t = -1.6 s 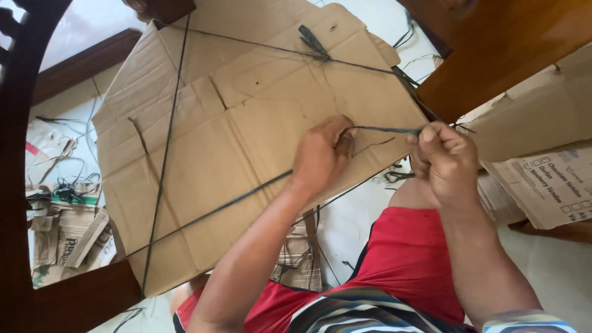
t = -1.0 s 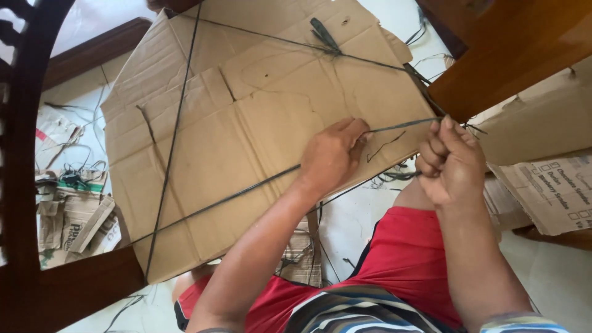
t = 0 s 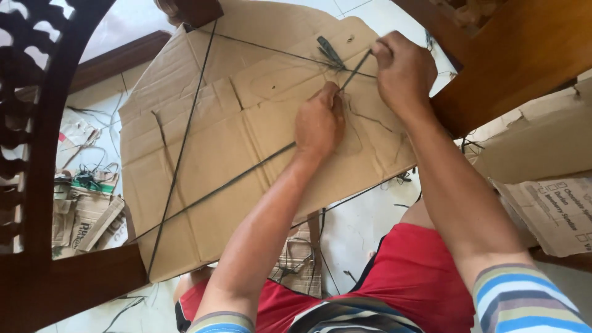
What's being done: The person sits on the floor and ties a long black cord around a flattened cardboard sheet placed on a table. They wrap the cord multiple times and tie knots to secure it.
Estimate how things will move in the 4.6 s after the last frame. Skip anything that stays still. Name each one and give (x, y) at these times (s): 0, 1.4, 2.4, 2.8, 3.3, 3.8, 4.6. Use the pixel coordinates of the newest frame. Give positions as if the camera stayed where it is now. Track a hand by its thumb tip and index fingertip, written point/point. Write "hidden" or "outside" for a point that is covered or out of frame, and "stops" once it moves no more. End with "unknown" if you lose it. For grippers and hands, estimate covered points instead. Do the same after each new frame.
long black cord: (350, 79) (350, 87) (355, 97) (357, 93) (353, 102) (361, 121) (335, 128)
left hand: (337, 96)/(338, 98) (343, 94)/(348, 89) (351, 71)/(348, 99) (350, 69)/(349, 100) (347, 75)/(349, 99) (347, 89)/(345, 104) (330, 111)/(331, 106)
right hand: (377, 40)/(378, 53) (357, 93)/(359, 88) (360, 113)/(363, 102) (360, 99)/(364, 99) (351, 118)/(364, 123) (378, 154)/(383, 138) (334, 188)/(334, 193)

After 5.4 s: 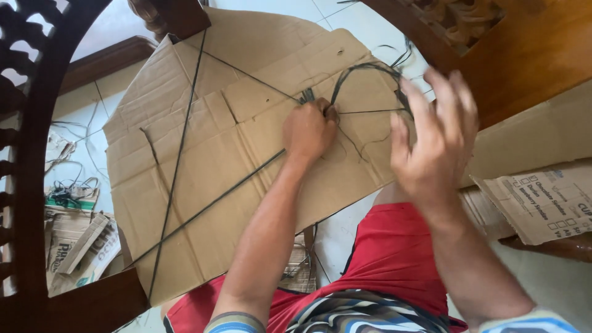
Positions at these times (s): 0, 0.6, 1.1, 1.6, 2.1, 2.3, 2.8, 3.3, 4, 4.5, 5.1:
long black cord: (335, 97) (335, 107) (342, 113) (347, 116) (341, 113) (341, 116) (340, 124) (327, 128) (325, 124) stops
left hand: (328, 109)/(329, 120) (330, 114)/(330, 113) (332, 112)/(334, 97) (332, 109)/(331, 108) (331, 102)/(330, 108) (330, 102)/(329, 110) (331, 113)/(334, 109) (315, 128)/(309, 134) (293, 141)/(295, 132) (285, 142)/(284, 128) (321, 158)/(324, 142)
right hand: (396, 114)/(404, 82) (351, 116)/(341, 104) (343, 123)/(349, 115) (356, 125)/(356, 109) (348, 120)/(357, 121) (348, 122)/(355, 127) (356, 154)/(349, 143) (318, 191)/(321, 192) (308, 185)/(314, 193) (300, 192)/(301, 194) (315, 192)/(308, 190)

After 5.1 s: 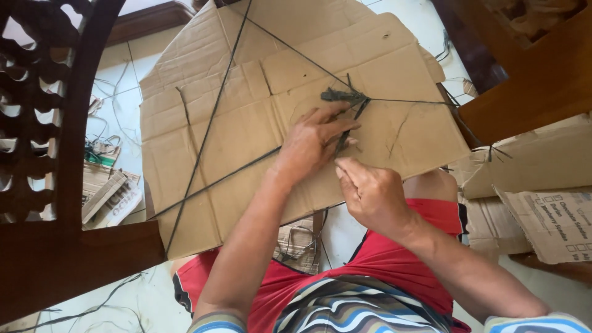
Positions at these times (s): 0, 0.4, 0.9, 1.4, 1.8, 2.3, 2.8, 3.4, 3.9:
long black cord: (361, 104) (362, 105) (363, 106) (362, 104) (363, 103) (362, 104) (349, 91) (351, 95) (355, 95)
left hand: (351, 139)/(357, 124) (342, 113)/(345, 100) (358, 106)/(367, 92) (346, 120)/(357, 97) (362, 117)/(364, 89) (357, 105)/(355, 96) (347, 107)/(350, 92) (351, 102)/(350, 96) (351, 98)/(349, 96)
right hand: (341, 172)/(335, 169) (339, 180)/(334, 181) (324, 189)/(329, 192) (330, 182)/(331, 182) (334, 171)/(329, 168) (335, 167)/(330, 161) (318, 35)/(322, 43) (380, 69)/(384, 69) (362, 116)/(388, 86)

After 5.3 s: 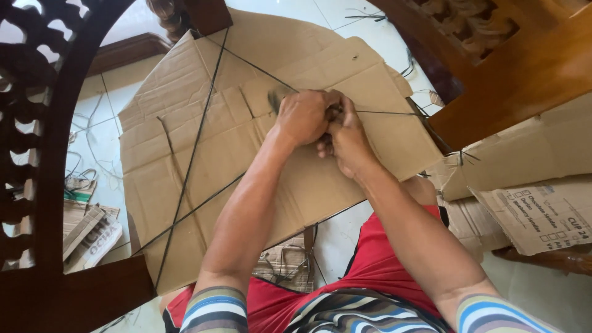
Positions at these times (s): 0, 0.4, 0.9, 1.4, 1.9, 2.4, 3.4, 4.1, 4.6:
long black cord: (335, 111) (332, 133) (337, 129) (335, 130) (328, 123) (346, 124) (364, 113) (351, 109) (349, 110)
left hand: (329, 114)/(337, 107) (331, 113)/(334, 112) (329, 115)/(334, 116) (329, 121)/(333, 115) (330, 117)/(327, 112) (329, 124)/(341, 114) (345, 111)/(354, 110) (343, 107)/(353, 107) (342, 108)/(349, 107)
right hand: (323, 125)/(334, 93) (337, 161)/(334, 150) (345, 180)/(333, 176) (336, 190)/(329, 193) (328, 99)/(320, 106) (370, 175)/(367, 189) (387, 142)/(384, 132) (359, 142)/(351, 118) (345, 127)/(345, 111)

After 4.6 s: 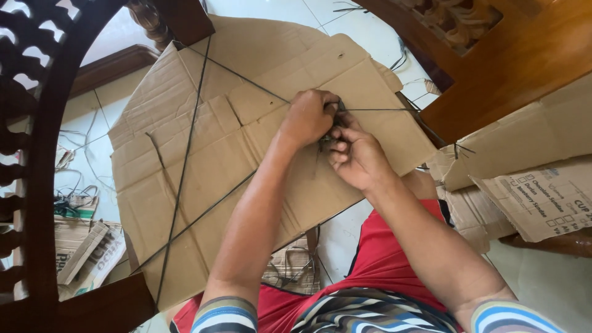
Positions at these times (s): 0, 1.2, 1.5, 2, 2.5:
left hand: (332, 108)/(339, 105) (333, 106)/(330, 107) (329, 104)/(327, 105) (318, 91)/(319, 102) (301, 84)/(303, 71)
right hand: (335, 127)/(335, 110) (333, 127)/(336, 108) (333, 129)/(332, 118) (347, 128)/(340, 133) (376, 130)/(375, 113)

